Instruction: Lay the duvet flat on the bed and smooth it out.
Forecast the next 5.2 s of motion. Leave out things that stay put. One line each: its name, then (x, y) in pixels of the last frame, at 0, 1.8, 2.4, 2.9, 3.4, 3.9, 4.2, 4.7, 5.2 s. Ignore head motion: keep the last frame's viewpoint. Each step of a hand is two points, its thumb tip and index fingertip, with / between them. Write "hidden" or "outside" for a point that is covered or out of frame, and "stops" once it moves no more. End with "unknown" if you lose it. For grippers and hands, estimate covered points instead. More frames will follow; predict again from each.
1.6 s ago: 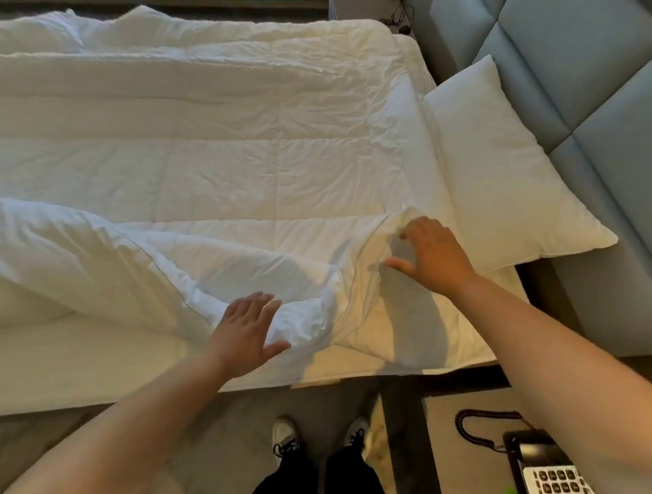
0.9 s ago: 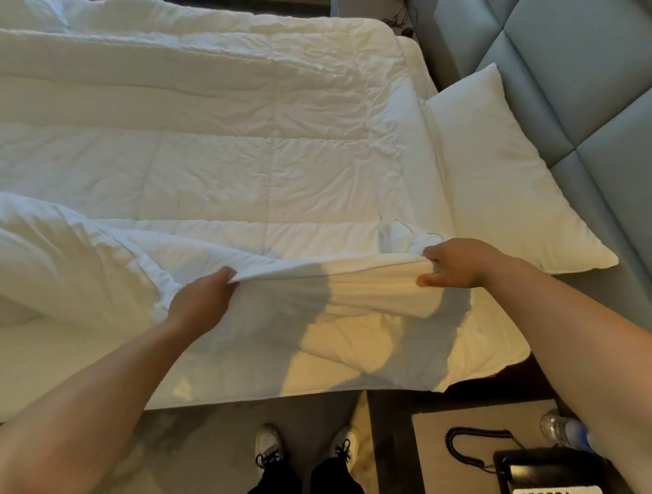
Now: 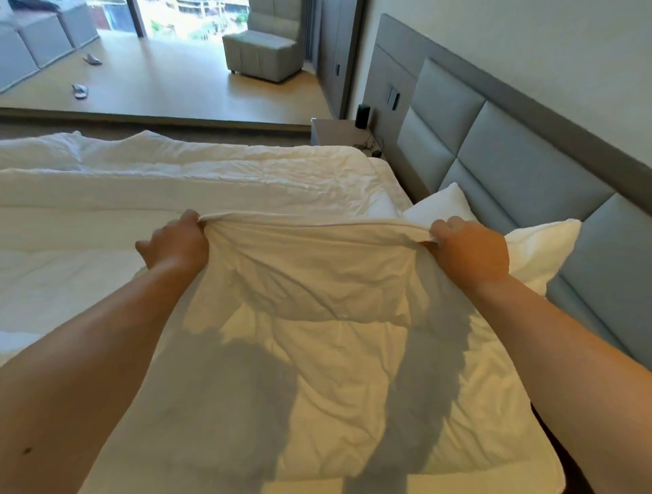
white quilted duvet: (275, 285) (286, 245) (285, 247) (293, 244) (287, 245) (275, 236) (280, 244) (292, 252) (269, 269)
left hand: (187, 229)/(195, 228) (258, 239)/(253, 242) (257, 221)/(252, 218) (269, 232)/(256, 223) (270, 233)/(257, 221) (284, 249)/(276, 237) (286, 262)/(277, 248) (289, 270)/(289, 269) (274, 299)/(263, 288)

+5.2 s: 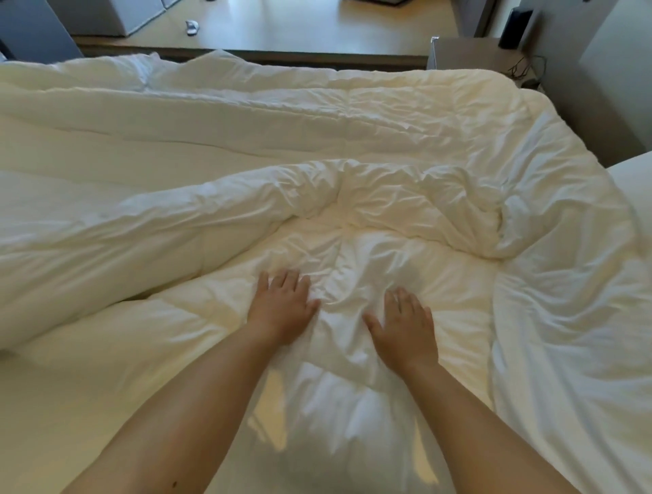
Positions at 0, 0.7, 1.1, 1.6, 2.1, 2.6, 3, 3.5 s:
white quilted duvet: (321, 244) (198, 216) (121, 201) (97, 199) (74, 207) (157, 195) (157, 198) (124, 202)
left hand: (317, 295)/(306, 272) (132, 205)/(120, 205) (98, 256)/(89, 245) (13, 270)/(35, 253) outside (106, 204)/(101, 185) (107, 213)/(110, 196) (69, 228)/(76, 219)
right hand: (369, 310)/(390, 288) (232, 234)/(254, 226) (172, 241)/(162, 201) (158, 242)/(164, 233) (114, 121)/(129, 104) (182, 206)/(206, 189) (189, 212)/(211, 194) (167, 228)/(195, 220)

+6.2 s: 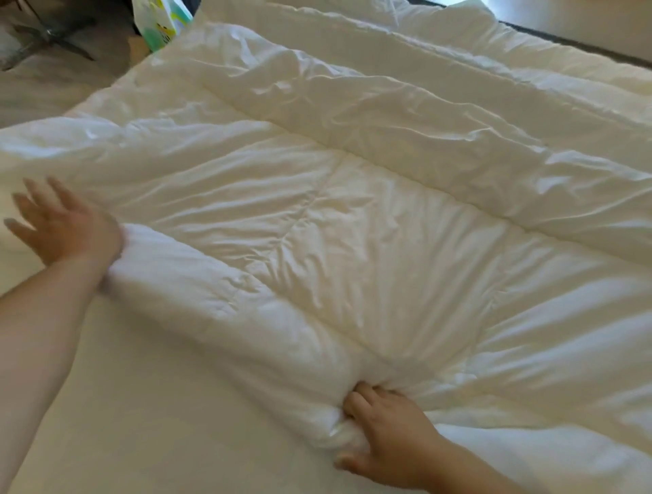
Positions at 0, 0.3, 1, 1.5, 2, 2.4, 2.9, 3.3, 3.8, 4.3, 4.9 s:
white quilted duvet: hidden (377, 223) (357, 194) (269, 157) (231, 135) (188, 106) (193, 128) (202, 144) (170, 157) (191, 149) (233, 151)

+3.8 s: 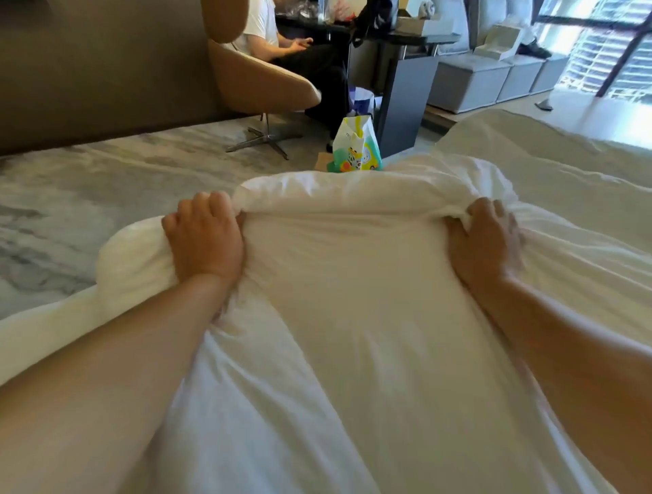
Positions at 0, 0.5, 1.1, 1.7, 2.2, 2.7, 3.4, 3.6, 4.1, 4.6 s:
white quilted duvet: (367, 306) (383, 293) (447, 322) (503, 289) (538, 279) (541, 267) (488, 255) (522, 253) (580, 272) (554, 362)
left hand: (225, 218)/(218, 221) (268, 250)/(235, 228) (341, 311)/(315, 290) (329, 329)/(298, 307) (436, 304)/(409, 279) (435, 304)/(409, 288) (432, 296)/(408, 278) (432, 295)/(404, 281) (437, 300)/(413, 280) (503, 403)/(459, 356)
right hand: (451, 220)/(467, 220) (424, 280)/(444, 269) (420, 265)/(434, 253) (498, 325)/(523, 296) (489, 329)/(508, 315) outside outside outside outside (592, 377)/(588, 392)

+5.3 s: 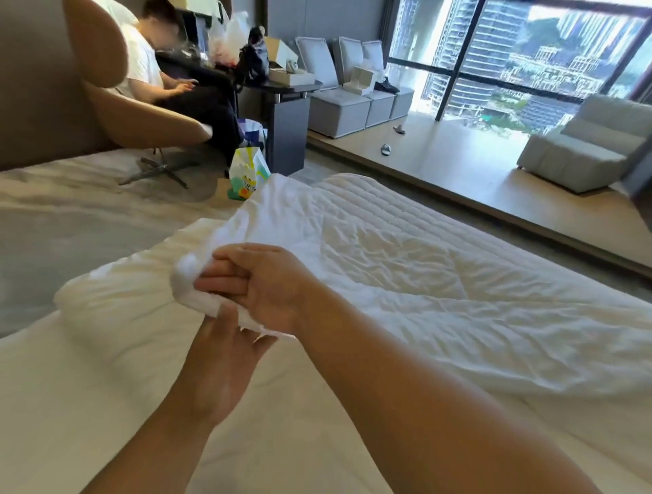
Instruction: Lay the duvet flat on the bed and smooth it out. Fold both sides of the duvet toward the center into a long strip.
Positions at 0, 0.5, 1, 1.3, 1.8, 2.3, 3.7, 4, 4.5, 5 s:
white quilted duvet: (377, 306) (360, 340) (344, 319) (328, 338) (346, 347) (378, 372) outside outside outside outside
left hand: (230, 288)/(251, 266) (198, 269)/(210, 267) (133, 114)/(177, 147) (161, 267)/(167, 274) (119, 269)/(90, 278) (225, 331)/(192, 304) outside outside outside outside
right hand: (225, 253)/(215, 262) (469, 405)/(480, 338) (373, 404)/(375, 400) (317, 443)/(319, 448) outside/(306, 486) (290, 483)/(298, 480) outside outside outside outside

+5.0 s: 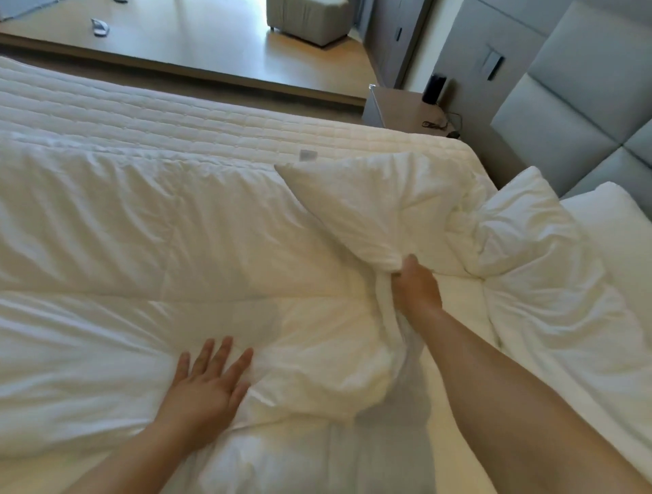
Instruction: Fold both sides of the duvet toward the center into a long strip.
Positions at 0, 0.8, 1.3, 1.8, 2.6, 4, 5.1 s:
white quilted duvet: (275, 295) (372, 295) (385, 298) (397, 300) (418, 303) (391, 311) (188, 281)
left hand: (248, 380)/(249, 351) (363, 372)/(349, 362) unknown
right hand: (405, 268)/(406, 267) (471, 303)/(521, 240) unknown

